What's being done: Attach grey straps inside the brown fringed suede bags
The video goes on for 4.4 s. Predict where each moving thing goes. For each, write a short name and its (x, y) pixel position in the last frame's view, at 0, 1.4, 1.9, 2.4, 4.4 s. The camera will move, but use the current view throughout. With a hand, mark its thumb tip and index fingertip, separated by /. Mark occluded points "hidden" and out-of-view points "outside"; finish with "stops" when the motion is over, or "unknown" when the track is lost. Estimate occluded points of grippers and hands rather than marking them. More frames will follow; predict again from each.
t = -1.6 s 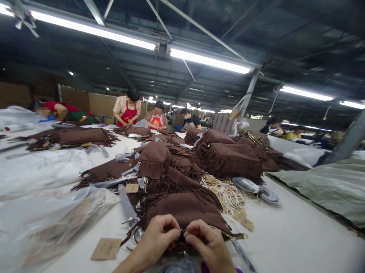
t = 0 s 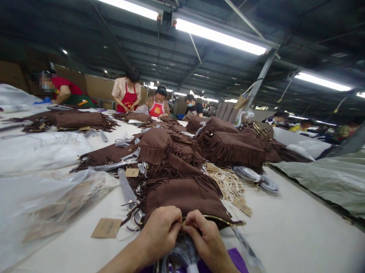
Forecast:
coiled grey strap in plastic wrap: (180, 256) hidden (184, 222) hidden hidden
left hand: (177, 225)/(178, 234) (156, 219)/(169, 211) (166, 204)/(172, 211) (163, 214)/(167, 221) (123, 102)/(122, 103)

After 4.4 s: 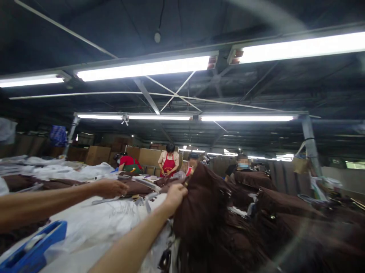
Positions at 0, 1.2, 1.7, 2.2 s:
left hand: (179, 182)/(177, 182) outside/(234, 272) outside outside

